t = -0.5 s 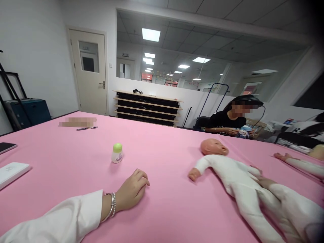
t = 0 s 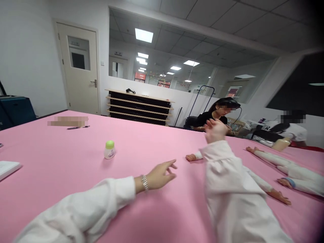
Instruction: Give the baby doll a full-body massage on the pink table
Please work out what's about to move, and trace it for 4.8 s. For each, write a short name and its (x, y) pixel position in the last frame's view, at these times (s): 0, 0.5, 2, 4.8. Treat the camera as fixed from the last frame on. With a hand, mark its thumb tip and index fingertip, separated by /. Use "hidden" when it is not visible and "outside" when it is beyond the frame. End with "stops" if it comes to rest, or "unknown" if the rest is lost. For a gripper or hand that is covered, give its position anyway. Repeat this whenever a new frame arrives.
right hand: (212, 123)/(215, 120) (190, 115)/(193, 113) (183, 125)/(185, 122) (108, 197)/(113, 177)

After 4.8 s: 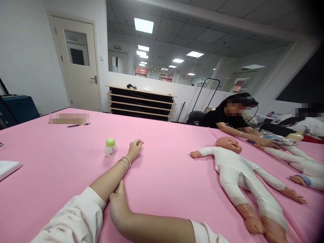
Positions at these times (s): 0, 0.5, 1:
right hand: (109, 199)/(114, 177) (197, 132)/(197, 125) (251, 132)/(267, 128)

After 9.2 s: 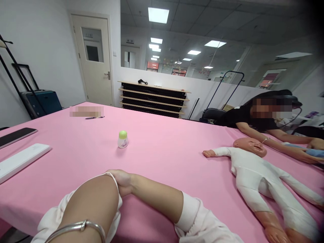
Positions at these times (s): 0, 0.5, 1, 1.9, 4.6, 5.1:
right hand: (97, 169)/(88, 183) (98, 172)/(89, 188) (202, 85)/(205, 80) (229, 81)/(233, 74) unknown

